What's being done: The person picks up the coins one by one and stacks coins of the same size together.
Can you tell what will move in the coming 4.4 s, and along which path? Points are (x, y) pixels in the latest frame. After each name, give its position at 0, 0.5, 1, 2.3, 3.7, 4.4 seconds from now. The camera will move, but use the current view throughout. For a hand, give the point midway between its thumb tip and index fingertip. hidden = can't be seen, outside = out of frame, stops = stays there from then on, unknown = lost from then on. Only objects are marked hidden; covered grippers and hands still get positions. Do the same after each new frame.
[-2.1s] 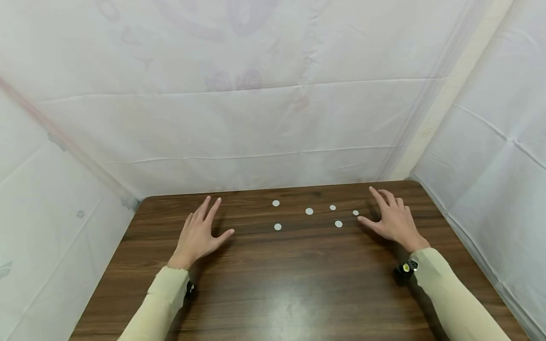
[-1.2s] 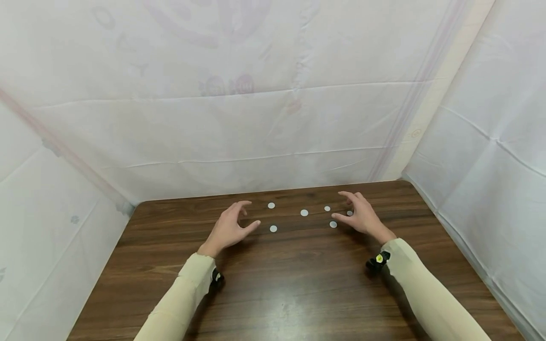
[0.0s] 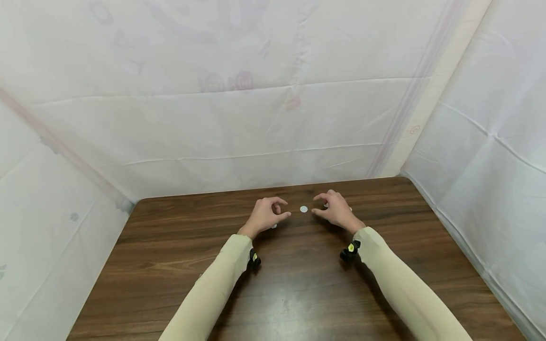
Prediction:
silver coin: (304, 209) (304, 209) (304, 209) (304, 209) (302, 215) (300, 224)
left hand: (282, 210) (290, 209) (294, 209) (296, 210) (295, 215) (292, 225)
right hand: (306, 206) (302, 208) (300, 209) (298, 210) (297, 216) (295, 225)

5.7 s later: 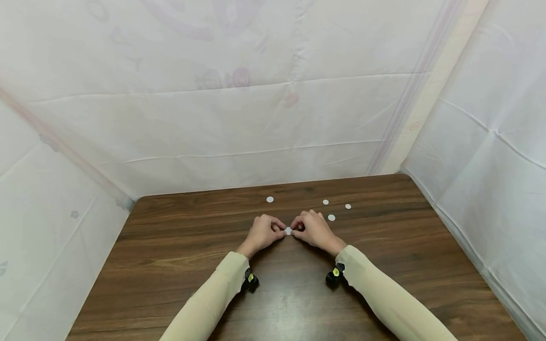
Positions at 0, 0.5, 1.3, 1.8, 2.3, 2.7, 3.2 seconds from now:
right hand: (284, 233) (282, 235) (281, 235) (281, 236) (282, 235) (282, 227) (277, 210)

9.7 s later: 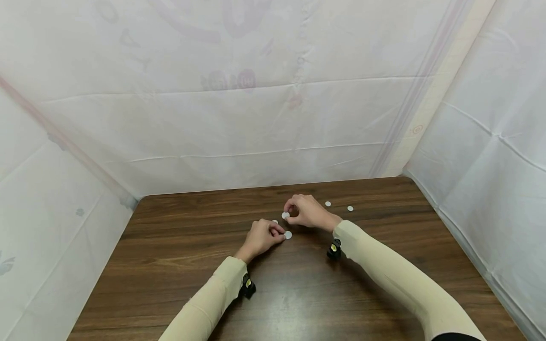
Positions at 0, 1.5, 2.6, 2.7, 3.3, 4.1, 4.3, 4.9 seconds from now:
silver coin: (286, 215) (289, 230) (289, 233) stops
right hand: (278, 216) (283, 231) (282, 235) stops

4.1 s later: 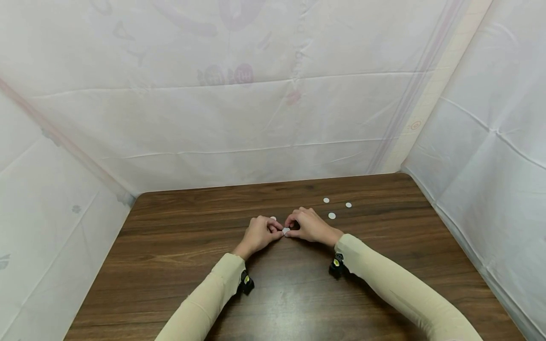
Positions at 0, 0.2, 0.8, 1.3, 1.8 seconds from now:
right hand: (278, 232) (278, 232) (278, 233) (280, 226) (278, 216)

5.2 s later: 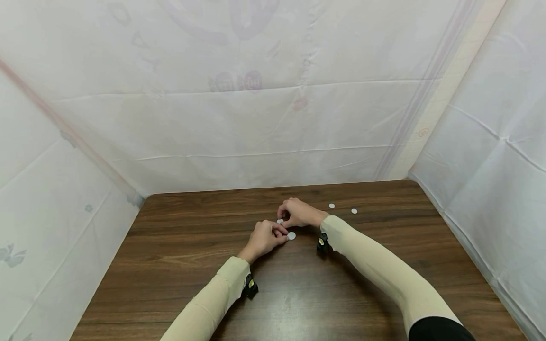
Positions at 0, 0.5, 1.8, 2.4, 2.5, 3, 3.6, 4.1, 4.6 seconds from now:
silver coin: (280, 222) (282, 219) (294, 217) (300, 217) (302, 218) (307, 223) (316, 229) (318, 234) (319, 237)
right hand: (273, 223) (275, 219) (288, 217) (294, 218) (295, 219) (301, 224) (310, 231) (312, 236) (313, 239)

